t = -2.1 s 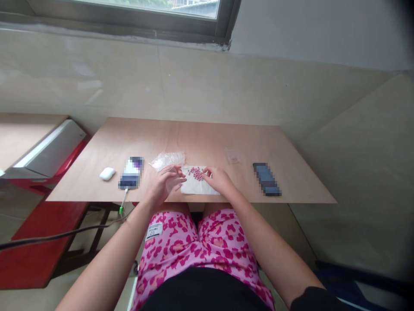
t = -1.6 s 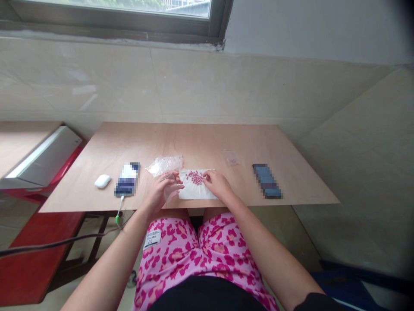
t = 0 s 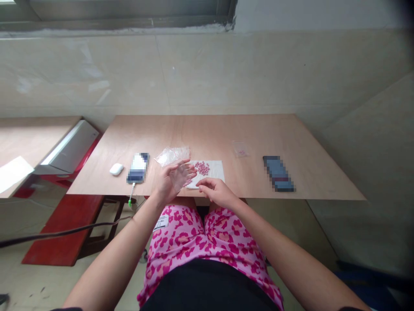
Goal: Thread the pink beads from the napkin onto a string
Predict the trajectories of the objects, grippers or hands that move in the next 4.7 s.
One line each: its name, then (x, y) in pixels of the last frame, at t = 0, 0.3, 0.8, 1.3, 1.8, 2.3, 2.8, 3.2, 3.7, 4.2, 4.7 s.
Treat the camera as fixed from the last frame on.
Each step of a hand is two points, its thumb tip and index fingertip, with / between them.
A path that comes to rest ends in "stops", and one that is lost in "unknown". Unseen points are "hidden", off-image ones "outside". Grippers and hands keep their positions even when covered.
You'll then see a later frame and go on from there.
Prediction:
small clear zip bag: (180, 177) (184, 178) (187, 178) (189, 180) (199, 185) (196, 184) (199, 189) (203, 191) (207, 189) (209, 191) (241, 146)
left hand: (179, 165)/(188, 160) (184, 167)/(195, 162) (185, 168)/(199, 163) (187, 168)/(200, 166) (202, 181)/(209, 173) (203, 182)/(203, 183) (204, 187)/(203, 191) (205, 186)/(197, 188) (207, 188)/(193, 195) (199, 178)/(194, 189) (182, 165)/(181, 167)
right hand: (198, 187)/(196, 187) (194, 184)/(191, 184) (196, 182)/(192, 186) (193, 186)/(191, 189) (204, 179)/(203, 182) (205, 181)/(204, 185) (206, 189)/(207, 192) (209, 187)/(212, 192) (213, 185)/(216, 190) (212, 179)/(212, 179) (249, 146)/(254, 140)

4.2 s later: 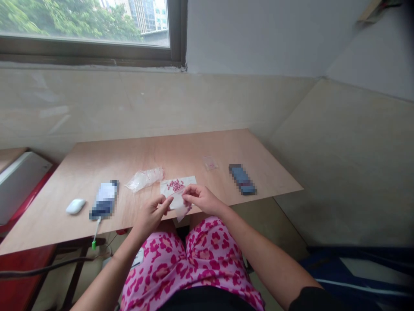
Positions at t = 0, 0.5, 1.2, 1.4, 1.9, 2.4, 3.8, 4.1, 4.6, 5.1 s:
small clear zip bag: (181, 210) (209, 162) stops
small clear zip bag: hidden hidden hidden (141, 179) (141, 179) (173, 211) hidden hidden (164, 205) (160, 204)
left hand: (171, 199)/(168, 212) (154, 188)/(154, 190) (145, 179)/(137, 171) (144, 180)/(139, 171) (148, 177)/(142, 169) (179, 214)/(177, 198) (171, 217)/(172, 215) (171, 214)/(171, 212) (167, 207)/(165, 205) (163, 202)/(161, 202)
right hand: (183, 197)/(184, 197) (215, 160)/(219, 154) (207, 192)/(204, 190) (204, 194)/(201, 191) (198, 198)/(195, 196) (171, 215)/(172, 214) (171, 238)/(166, 224) (172, 233)/(163, 216) (186, 196)/(181, 194) (183, 193)/(183, 193)

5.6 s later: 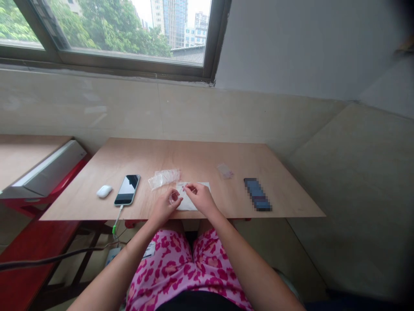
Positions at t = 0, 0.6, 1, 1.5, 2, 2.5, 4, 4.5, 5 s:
small clear zip bag: (174, 199) (175, 200) (175, 200) (176, 199) (169, 200) (168, 200) (171, 203) stops
left hand: (181, 197)/(179, 197) (179, 198)/(177, 197) (179, 199)/(178, 197) (180, 198)/(180, 196) (170, 184)/(176, 188) (178, 192)/(175, 194) (178, 190)/(178, 191) (184, 198)/(184, 197) (182, 194)/(182, 194)
right hand: (186, 189)/(184, 191) (196, 195)/(196, 197) (195, 194)/(196, 195) (181, 192)/(180, 194) (201, 190)/(200, 190) (196, 186)/(196, 189) (198, 192)/(197, 192) (194, 182)/(193, 184) (197, 186)/(196, 188)

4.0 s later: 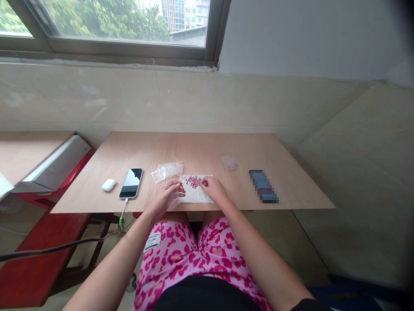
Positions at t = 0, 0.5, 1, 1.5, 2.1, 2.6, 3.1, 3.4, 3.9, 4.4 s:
left hand: (181, 184)/(181, 184) (187, 192)/(187, 191) (185, 188)/(186, 188) (183, 185)/(184, 185) (186, 189)/(186, 189) (183, 185)/(183, 184) (190, 193)/(189, 190) (190, 194)/(191, 189) (180, 183)/(184, 180) (182, 185)/(183, 182)
right hand: (202, 185)/(201, 185) (197, 175)/(196, 178) (200, 180)/(199, 181) (201, 181)/(200, 183) (197, 180)/(196, 184) (201, 186)/(201, 186) (193, 182)/(192, 184) (184, 189)/(183, 191) (187, 200)/(183, 202) (197, 192)/(194, 193)

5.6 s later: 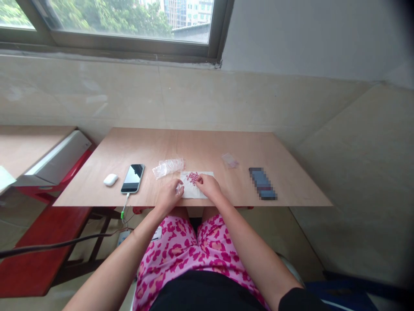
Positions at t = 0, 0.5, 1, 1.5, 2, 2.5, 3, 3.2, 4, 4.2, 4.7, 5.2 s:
small clear zip bag: (179, 187) (178, 188) (187, 193) (204, 201) (201, 200) (201, 200) (199, 199) (200, 199) (199, 201) (200, 201) (201, 196) (201, 197)
left hand: (183, 188)/(184, 186) (185, 187)/(186, 184) (193, 188)/(197, 190) (204, 197)/(203, 208) (201, 196)/(202, 199) (199, 197)/(199, 199) (199, 197)/(199, 200) (199, 197)/(198, 200) (198, 196)/(193, 200) (198, 195)/(192, 199) (195, 192)/(191, 195) (195, 194)/(195, 196)
right hand: (197, 182)/(198, 183) (183, 185)/(181, 185) (199, 187)/(196, 188) (202, 195)/(201, 197) (203, 196)/(202, 196) (203, 197)/(203, 198) (202, 197)/(203, 199) (202, 197)/(202, 199) (203, 196)/(203, 198) (203, 195)/(204, 197) (206, 190)/(207, 192) (204, 195)/(204, 195)

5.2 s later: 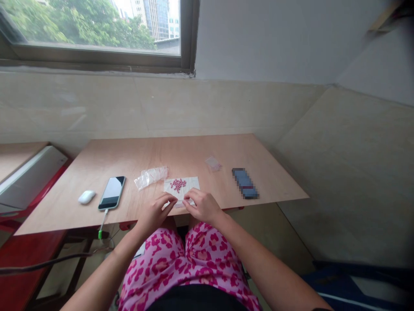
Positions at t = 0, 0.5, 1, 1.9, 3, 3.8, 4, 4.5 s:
small clear zip bag: (180, 205) (182, 209) (183, 215) (212, 158) (212, 163) stops
small clear zip bag: hidden hidden hidden (151, 175) (176, 207) (178, 209) (178, 214) (174, 207)
left hand: (176, 202)/(177, 203) (177, 205)/(174, 212) (180, 212)/(177, 219) (155, 179)/(151, 171) (181, 211)/(181, 197) (182, 214)/(184, 202) (179, 217)/(185, 209) (173, 208)/(172, 205)
right hand: (185, 202)/(185, 202) (183, 206)/(189, 208) (183, 210)/(188, 215) (213, 155)/(217, 152) (178, 209)/(175, 208) (177, 214)/(176, 215) (174, 226)/(179, 225) (182, 208)/(177, 207)

